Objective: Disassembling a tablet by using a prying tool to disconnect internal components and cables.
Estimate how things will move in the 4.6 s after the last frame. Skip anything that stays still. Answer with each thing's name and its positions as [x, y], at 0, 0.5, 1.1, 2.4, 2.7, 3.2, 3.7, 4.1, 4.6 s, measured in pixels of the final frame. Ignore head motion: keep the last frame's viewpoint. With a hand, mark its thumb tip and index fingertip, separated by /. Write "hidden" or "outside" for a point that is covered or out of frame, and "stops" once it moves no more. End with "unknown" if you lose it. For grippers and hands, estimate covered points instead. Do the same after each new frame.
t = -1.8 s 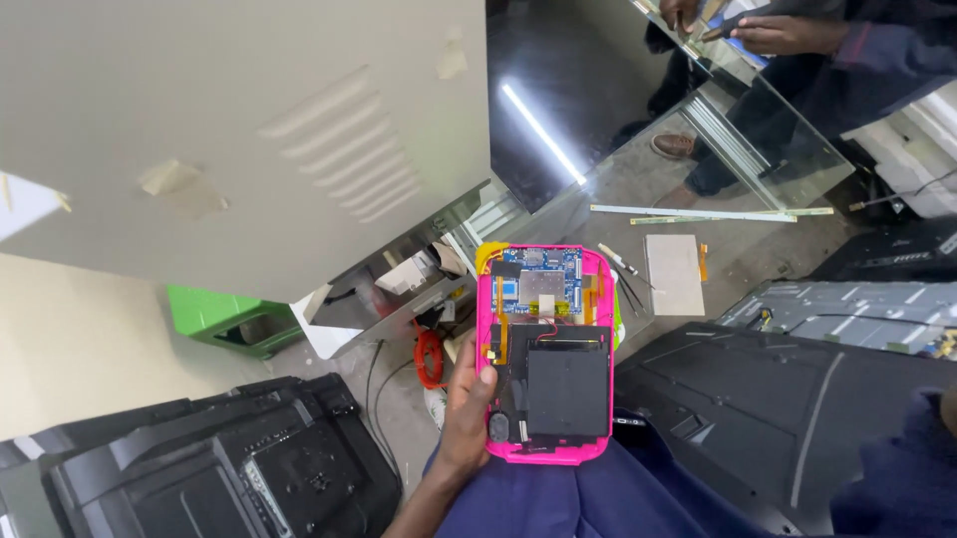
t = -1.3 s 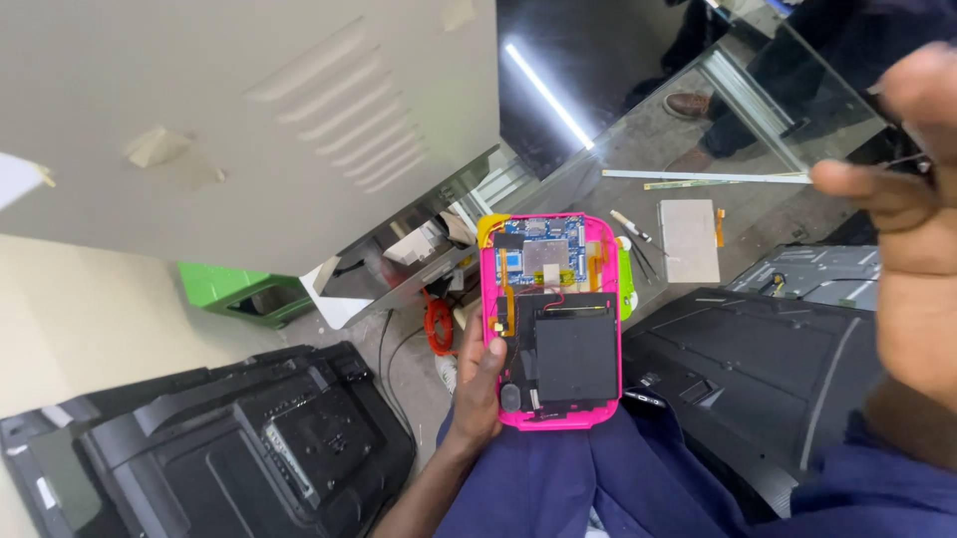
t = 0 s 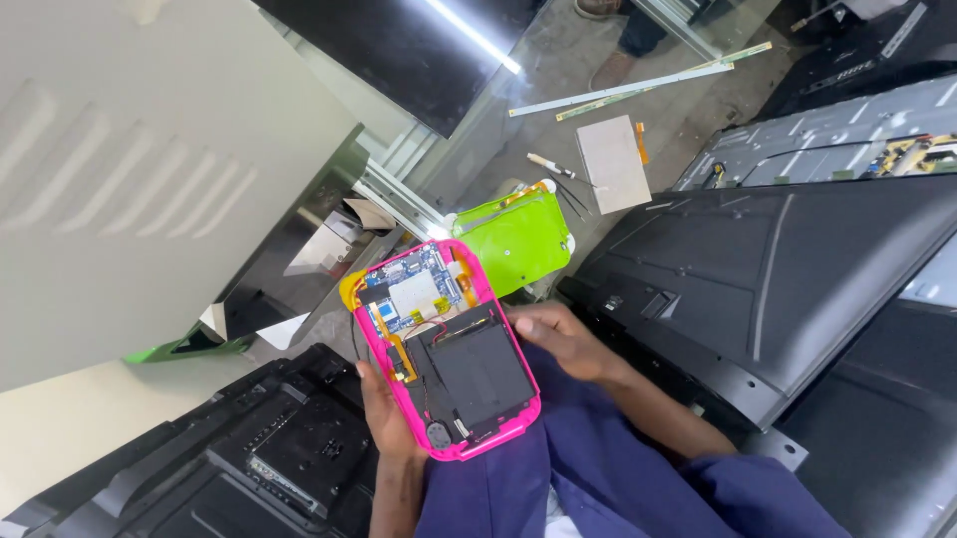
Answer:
opened pink tablet: [444, 348] [440, 353] [441, 333] [349, 349] [344, 349] [353, 341] [339, 350] [338, 352] [353, 348]
black tweezers: [568, 196] [570, 192] [618, 217] [516, 495] [517, 484] [509, 475] [563, 398] [562, 413] [568, 407]
left hand: [361, 365]/[413, 324] [356, 369]/[409, 327] [350, 359]/[413, 302] [328, 462]/[336, 347] [361, 426]/[377, 346] [366, 419]/[372, 340] [304, 462]/[309, 354] [290, 454]/[296, 349] [291, 401]/[308, 311]
right hand: [518, 314]/[486, 318] [570, 205]/[580, 196] [603, 231]/[607, 223] [478, 476]/[472, 463] [481, 464]/[474, 459] [487, 459]/[479, 454] [564, 388]/[548, 374] [550, 403]/[539, 394] [552, 397]/[546, 387]

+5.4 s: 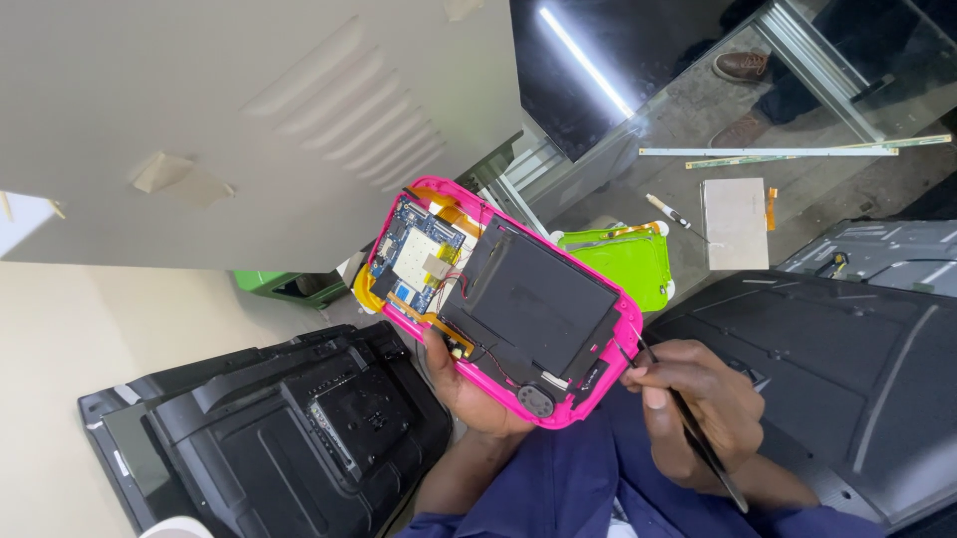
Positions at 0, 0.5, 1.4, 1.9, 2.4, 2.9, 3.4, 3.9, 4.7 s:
opened pink tablet: [501, 302] [514, 298] [511, 300] [484, 298] [496, 304] [515, 333] stops
black tweezers: [691, 423] [692, 420] [701, 403] [696, 416] [698, 420] [706, 390] [699, 408] [707, 396] [736, 404]
left hand: [429, 329]/[471, 270] [439, 315]/[479, 267] [437, 335]/[471, 279] [436, 355]/[458, 288] [440, 361]/[470, 295] [429, 363]/[472, 304] [427, 363]/[480, 304] [427, 357]/[481, 301] [433, 367]/[490, 316]
right hand: [653, 385]/[636, 372] [661, 382]/[645, 374] [677, 381]/[671, 376] [673, 392]/[668, 383] [676, 396]/[692, 370] [658, 370]/[657, 349] [639, 376]/[634, 368] [642, 372]/[628, 367] [665, 369]/[651, 368]

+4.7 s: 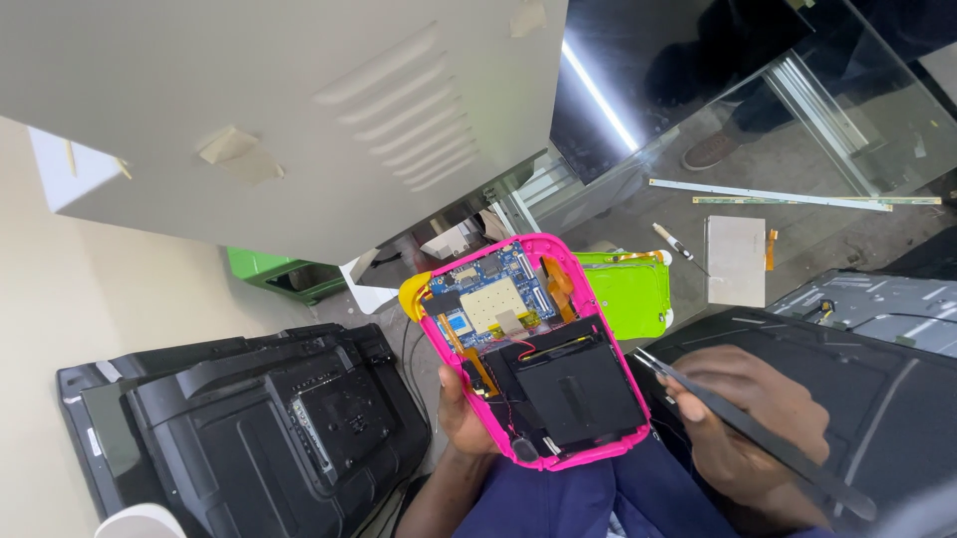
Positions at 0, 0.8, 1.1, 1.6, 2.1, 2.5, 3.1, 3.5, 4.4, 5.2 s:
opened pink tablet: [529, 350] [533, 359] [544, 367] [544, 369] [544, 376] [547, 378] [555, 390] [554, 393] [556, 399] [558, 401]
black tweezers: [752, 430] [724, 419] [738, 364] [754, 375] [738, 322] [720, 312] [696, 300] [692, 299] [688, 309] [690, 313]
left hand: [442, 371]/[503, 326] [450, 382]/[508, 335] [456, 379]/[518, 347] [456, 375]/[516, 345] [460, 375]/[525, 356] [462, 376]/[524, 356] [469, 382]/[537, 365] [470, 383]/[537, 368] [522, 420]/[552, 387] [523, 421]/[555, 389]
right hand: [684, 391]/[667, 389] [657, 375]/[651, 367] [675, 356]/[653, 349] [694, 363]/[664, 354] [686, 338]/[657, 351] [676, 331]/[655, 352] [671, 319]/[658, 357] [668, 317]/[659, 357] [664, 329]/[659, 366] [657, 336]/[657, 372]

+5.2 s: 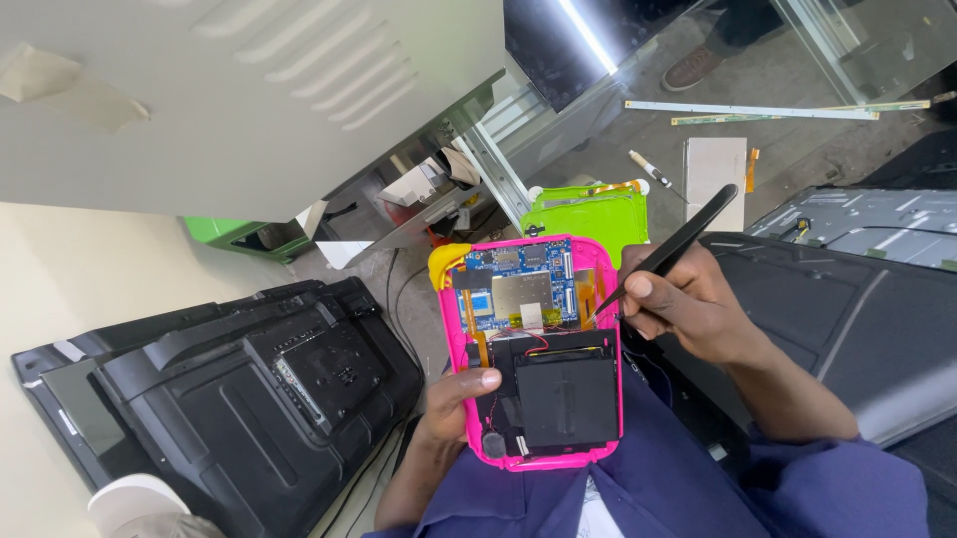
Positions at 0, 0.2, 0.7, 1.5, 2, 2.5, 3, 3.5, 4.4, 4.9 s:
opened pink tablet: [531, 351] [532, 351] [529, 351] [519, 346] [521, 348] [525, 346] [527, 323] [517, 304] [531, 294] [525, 286]
black tweezers: [667, 251] [662, 252] [658, 248] [694, 248] [683, 266] [670, 266] [723, 265] [693, 269] [646, 275] [645, 263]
left hand: [495, 376]/[528, 339] [496, 375]/[530, 337] [495, 373]/[528, 337] [478, 372]/[499, 384] [479, 371]/[517, 339] [484, 369]/[512, 333] [463, 329]/[510, 312] [443, 302]/[506, 275] [456, 286]/[509, 262] [451, 277]/[506, 256]
right hand: [630, 280]/[632, 317] [624, 282]/[635, 321] [632, 275]/[632, 312] [660, 265]/[639, 301] [637, 291]/[626, 318] [647, 278]/[627, 322] [717, 264]/[674, 288] [592, 327]/[587, 249] [590, 292]/[590, 263] [588, 281]/[591, 253]

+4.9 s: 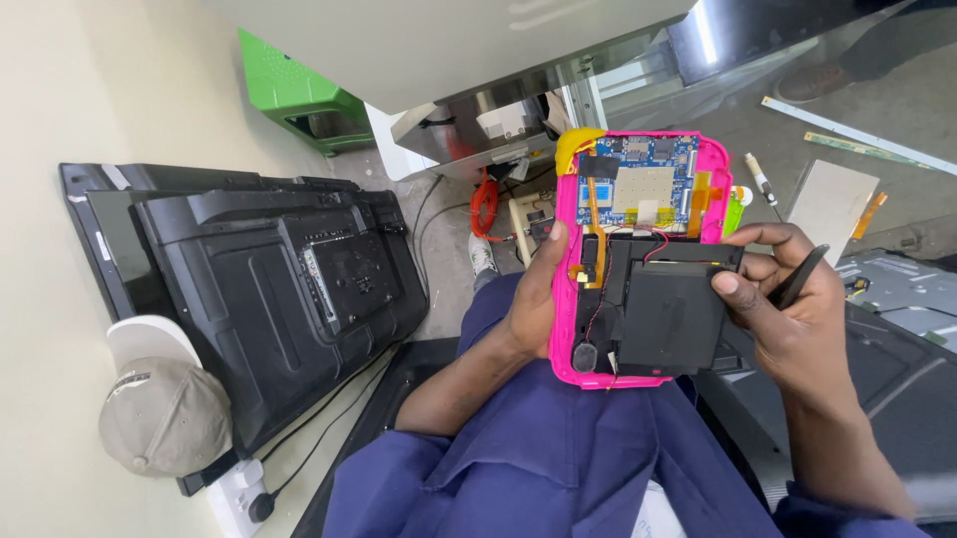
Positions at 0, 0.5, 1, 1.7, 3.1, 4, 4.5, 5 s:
opened pink tablet: [640, 260] [638, 250] [637, 245] [637, 242] [659, 344] [657, 349] stops
black tweezers: [797, 278] [802, 256] [793, 268] [798, 301] hidden [745, 334] [733, 316] [777, 323]
left hand: [560, 226]/[626, 222] [559, 214]/[632, 210] [560, 210]/[632, 204] [541, 271]/[634, 225] [631, 343]/[673, 303] [636, 345]/[678, 295] [635, 352]/[680, 317] [639, 351]/[681, 298]
right hand: [719, 277]/[729, 248] [722, 256]/[732, 227] [717, 250]/[723, 219] [775, 293]/[740, 283] [776, 313]/[757, 290] [693, 298]/[706, 283] [669, 311]/[694, 288] [714, 296]/[702, 277]

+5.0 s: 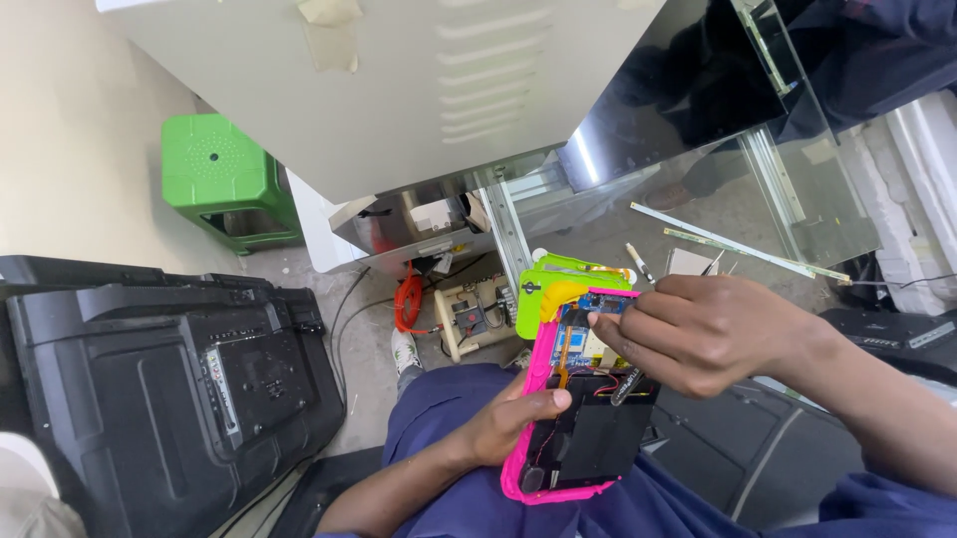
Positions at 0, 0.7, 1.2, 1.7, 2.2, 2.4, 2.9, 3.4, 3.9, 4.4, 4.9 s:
black tweezers: [658, 347] [630, 349] [766, 321] [761, 376] [684, 396] [681, 396] [672, 402] [638, 404] [675, 415] [793, 406] [667, 321]
left hand: [566, 394]/[593, 350] [572, 395]/[598, 370] [557, 401]/[580, 352] [556, 397]/[566, 406] [556, 408]/[521, 420] [559, 411]/[526, 424] [562, 413]/[576, 424] [554, 411]/[542, 430] [555, 407]/[542, 405] [563, 397]/[596, 364] [560, 385]/[585, 357]
right hand: [614, 331]/[604, 319] [588, 340]/[614, 336] [784, 320]/[698, 324] [759, 379]/[731, 347] [678, 395]/[665, 374] [673, 395]/[661, 376] [660, 403]/[656, 399] [635, 413]/[635, 416] [658, 413]/[661, 401] [760, 431]/[724, 383] [605, 325]/[610, 319]

